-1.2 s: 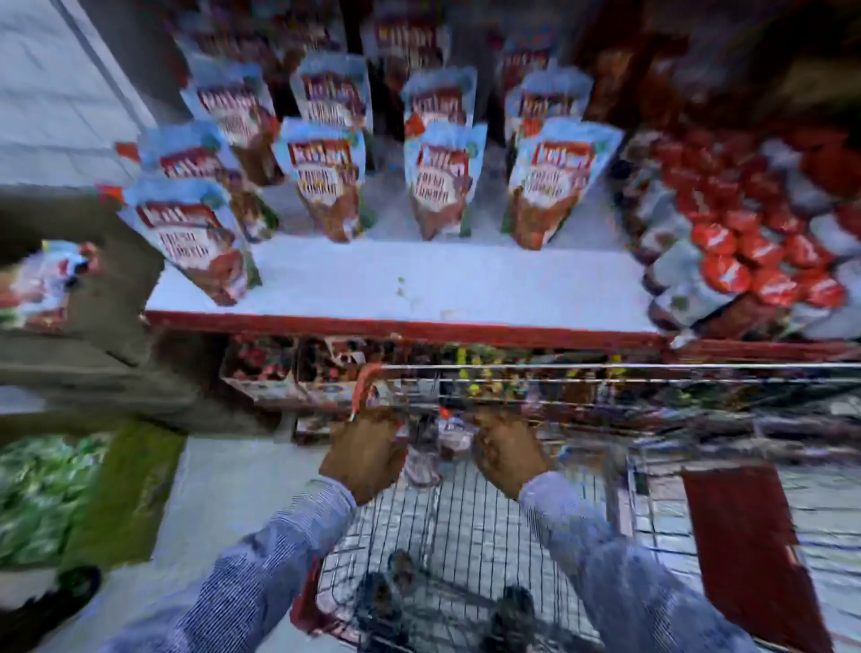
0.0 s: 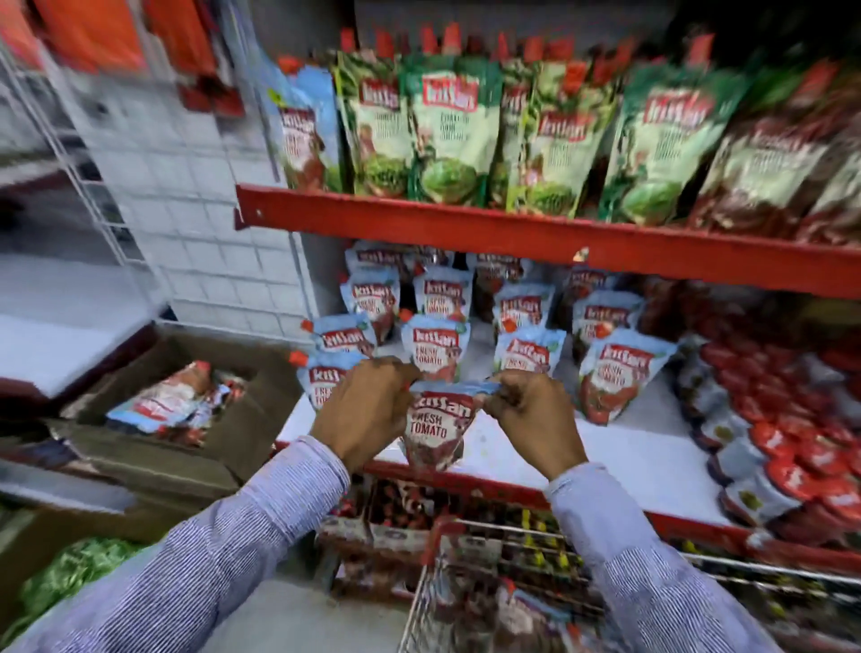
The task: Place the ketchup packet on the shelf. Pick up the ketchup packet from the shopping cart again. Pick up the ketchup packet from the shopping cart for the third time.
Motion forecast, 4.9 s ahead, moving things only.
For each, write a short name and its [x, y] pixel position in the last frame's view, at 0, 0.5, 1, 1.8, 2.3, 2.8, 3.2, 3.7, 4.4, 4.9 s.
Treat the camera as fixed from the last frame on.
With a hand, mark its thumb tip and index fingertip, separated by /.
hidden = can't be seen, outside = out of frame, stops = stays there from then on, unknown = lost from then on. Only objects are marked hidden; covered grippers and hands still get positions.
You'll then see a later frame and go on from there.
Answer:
blue Kissan ketchup pouch: [437, 424] [428, 408] [409, 402] stops
blue Kissan ketchup pouch: [526, 621] [526, 621] [526, 621] [531, 599] [546, 464] [537, 427] [526, 413] stops
blue Kissan ketchup pouch: [587, 642] [587, 642] [587, 642] [587, 642] [587, 642] [587, 642] [587, 642] [603, 641] [696, 497] [649, 449]
left hand: [402, 399]/[416, 390] [388, 377]/[409, 372] [491, 518]/[496, 509] [503, 584]/[508, 580] [518, 421]/[517, 430] [509, 393]/[524, 394] [572, 494]/[580, 479] [576, 631]/[585, 625] [681, 461]/[682, 457] [615, 412]/[639, 395]
right hand: [488, 400]/[500, 415] [461, 380]/[454, 375] [559, 522]/[551, 515] [573, 585]/[563, 589] [599, 419]/[588, 423] [588, 396]/[579, 397] [650, 477]/[643, 463] outside/[626, 641] [755, 462]/[733, 450] [719, 427]/[679, 414]

